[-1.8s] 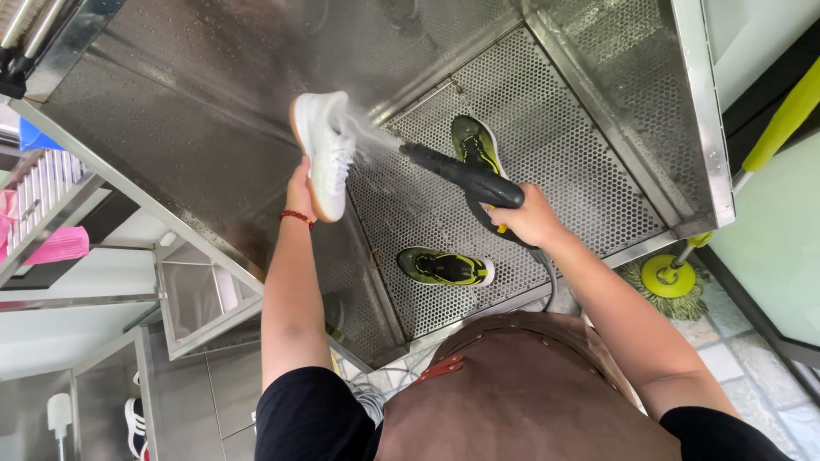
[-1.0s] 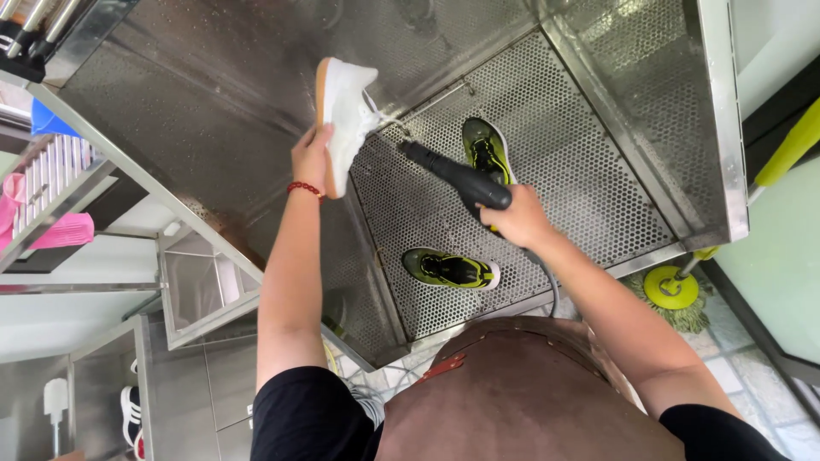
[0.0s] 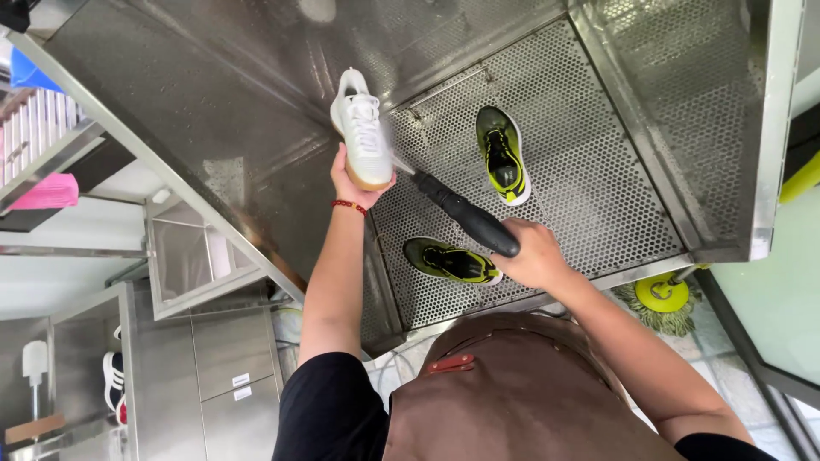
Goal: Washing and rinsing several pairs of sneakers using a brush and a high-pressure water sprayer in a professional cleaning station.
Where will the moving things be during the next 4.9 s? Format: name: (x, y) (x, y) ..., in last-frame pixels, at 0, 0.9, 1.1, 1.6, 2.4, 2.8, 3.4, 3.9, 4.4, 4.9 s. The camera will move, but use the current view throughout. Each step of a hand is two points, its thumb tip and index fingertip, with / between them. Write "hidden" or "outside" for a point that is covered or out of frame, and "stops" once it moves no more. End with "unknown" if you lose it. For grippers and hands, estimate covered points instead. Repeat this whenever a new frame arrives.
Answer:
white sneaker with tan sole: (363, 131) (365, 139) (368, 145) (373, 133) (366, 139) (363, 140) (351, 142) (363, 138) (370, 144) (376, 149)
black high-pressure spray gun: (470, 218) (478, 210) (482, 202) (468, 226) (480, 214) (481, 216) (516, 205) (497, 190) (489, 175) (482, 171)
left hand: (340, 143)/(374, 136) (364, 149)/(346, 138) (368, 155)/(342, 141) (362, 145)/(351, 130) (345, 150)/(377, 144) (346, 153)/(380, 146) (332, 146)/(352, 139) (346, 145)/(361, 139) (352, 149)/(368, 146) (357, 152)/(371, 149)
right hand: (495, 254)/(505, 239) (507, 249)/(514, 235) (508, 243)/(516, 229) (501, 259)/(505, 246) (506, 251)/(512, 241) (512, 252)/(517, 239) (544, 249)/(553, 236) (524, 232)/(529, 219) (515, 218)/(522, 209) (505, 210)/(512, 201)

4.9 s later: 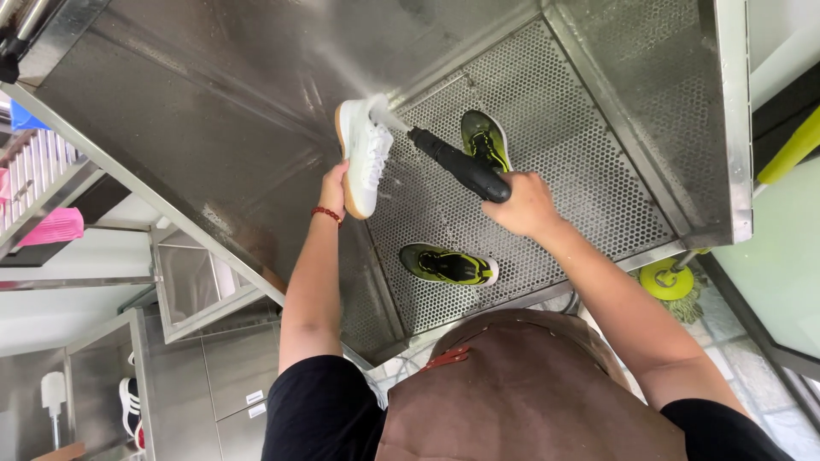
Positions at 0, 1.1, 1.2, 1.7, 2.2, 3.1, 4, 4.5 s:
white sneaker with tan sole: (363, 156) (366, 158) (356, 156) (374, 134) (376, 135) (369, 142) (413, 124) (419, 160)
black high-pressure spray gun: (464, 168) (468, 165) (470, 165) (483, 176) (472, 177) (495, 188) (568, 207) (501, 226)
left hand: (344, 160)/(358, 156) (350, 166)/(363, 161) (342, 165)/(355, 160) (366, 165)/(338, 121) (368, 165)/(337, 110) (371, 177)/(339, 132) (414, 116)/(382, 88) (375, 145)/(382, 141)
right hand: (489, 204)/(495, 195) (491, 201)/(498, 191) (495, 202)/(501, 193) (510, 215)/(517, 204) (495, 216)/(503, 204) (519, 227)/(527, 214) (578, 256)/(576, 238) (526, 264)/(537, 248)

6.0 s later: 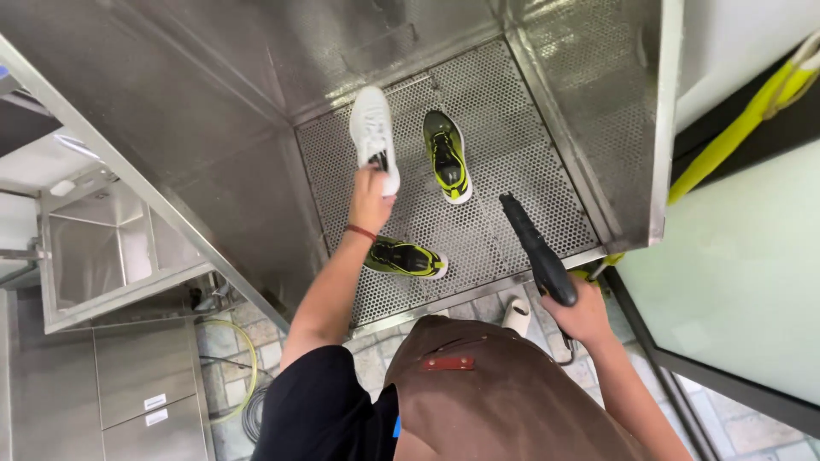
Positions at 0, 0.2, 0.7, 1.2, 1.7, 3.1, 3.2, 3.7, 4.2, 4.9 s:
white sneaker with tan sole: (373, 137) (388, 126) (396, 130) (401, 175) (401, 176) (354, 116) (328, 88) (261, 65) (300, 72) (364, 103)
black high-pressure spray gun: (541, 254) (540, 252) (533, 255) (539, 263) (535, 270) (554, 274) (554, 267) (555, 250) (553, 247) (569, 239)
left hand: (392, 195)/(381, 169) (397, 191)/(402, 185) (404, 191)/(408, 182) (435, 231)/(411, 204) (431, 219)/(409, 201) (369, 121)/(307, 96) (334, 91)/(264, 82) (305, 57)/(195, 46) (331, 80)/(245, 66) (370, 84)/(340, 73)
right hand: (545, 299)/(553, 284) (544, 299)/(550, 286) (537, 300)/(548, 288) (540, 309)/(551, 295) (537, 315)/(550, 301) (552, 320)/(565, 303) (554, 315)/(566, 297) (553, 298)/(562, 281) (552, 296)/(564, 279) (557, 282)/(569, 269)

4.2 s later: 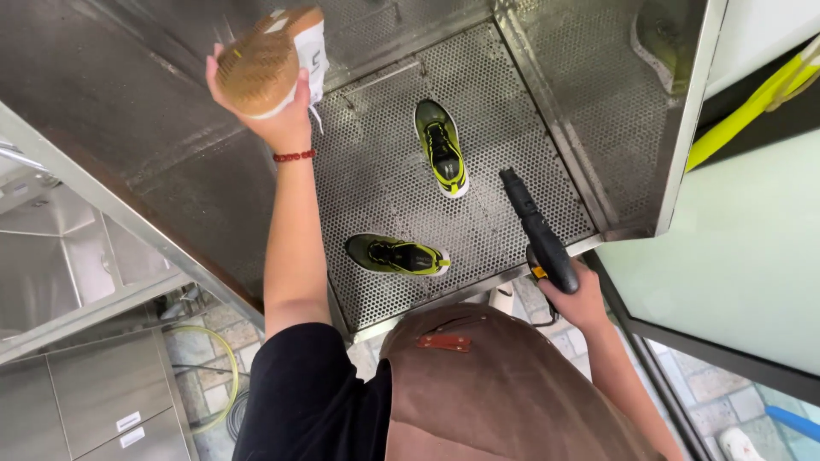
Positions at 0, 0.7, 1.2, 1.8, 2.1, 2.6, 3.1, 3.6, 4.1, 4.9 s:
white sneaker with tan sole: (272, 61) (338, 86) (293, 144) stops
black high-pressure spray gun: (541, 234) (555, 225) (551, 223) (519, 236) (489, 222) (472, 212) (471, 218) (475, 221) (461, 204) (429, 193)
black and neon-yellow sneaker: (441, 147) (441, 147) (441, 147) (435, 167) (429, 168) (431, 168) (431, 166) (426, 171) (421, 168) (345, 131)
left hand: (305, 70)/(210, 57) (345, 74)/(313, 64) (384, 111)/(383, 100) (428, 154)/(422, 153) (428, 164)/(420, 162) (436, 168)/(429, 170) (438, 170)/(429, 174) (406, 133)/(391, 131) (398, 125)/(395, 122) (277, 100)/(287, 91)
right hand: (542, 284)/(552, 266) (546, 269)/(557, 255) (548, 266)/(552, 250) (531, 277)/(540, 264) (507, 259)/(515, 254) (486, 247)/(494, 244) (487, 254)/(495, 251) (489, 260)/(498, 255) (470, 239)/(479, 233) (443, 230)/(450, 223)

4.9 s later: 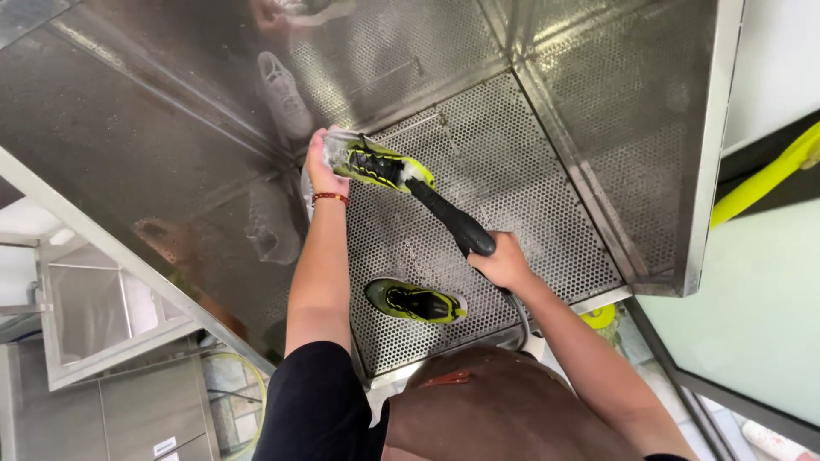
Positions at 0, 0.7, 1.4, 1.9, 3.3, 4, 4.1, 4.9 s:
black high-pressure spray gun: (456, 220) (493, 233) (487, 252) (482, 260) (495, 258) (477, 170) (478, 173) (485, 174)
black and neon-yellow sneaker: (377, 163) (395, 143) (340, 156) (348, 160) (350, 166) (378, 147) stops
left hand: (316, 139)/(325, 129) (408, 128)/(398, 111) (353, 157)/(333, 150) (363, 170)/(343, 178) (330, 183)/(338, 181) (340, 186)/(354, 152) (338, 191)/(355, 152) (337, 186)/(358, 141)
right hand: (471, 256)/(477, 249) (505, 275)/(511, 265) (500, 295)/(511, 282) (499, 300)/(511, 289) (518, 299)/(523, 284) (491, 207)/(476, 203) (500, 205)/(484, 208) (514, 211)/(493, 201)

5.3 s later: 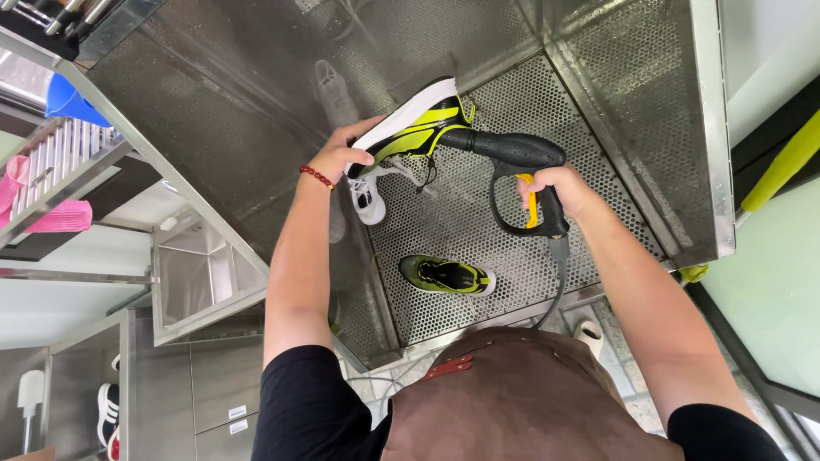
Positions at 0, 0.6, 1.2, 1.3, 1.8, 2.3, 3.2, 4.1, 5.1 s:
black high-pressure spray gun: (507, 150) (504, 152) (501, 149) (504, 149) (495, 189) (475, 227) (496, 234) (455, 144) (502, 161)
black and neon-yellow sneaker: (407, 129) (402, 130) (386, 122) (371, 114) (378, 128) (380, 126) (364, 131) (432, 169) (399, 135)
left hand: (366, 161)/(387, 118) (363, 166)/(382, 121) (353, 166)/(365, 123) (344, 160)/(349, 116) (347, 130)/(354, 132) (352, 126)/(363, 134) (346, 136)/(352, 143) (402, 159)/(426, 157) (357, 152)/(372, 139)
right hand: (536, 185)/(515, 174) (532, 190)/(511, 178) (531, 188)/(514, 183) (534, 190)/(514, 185) (511, 232)/(522, 225) (496, 266)/(508, 255) (520, 276)/(531, 263) (486, 185)/(461, 166) (530, 202)/(511, 189)

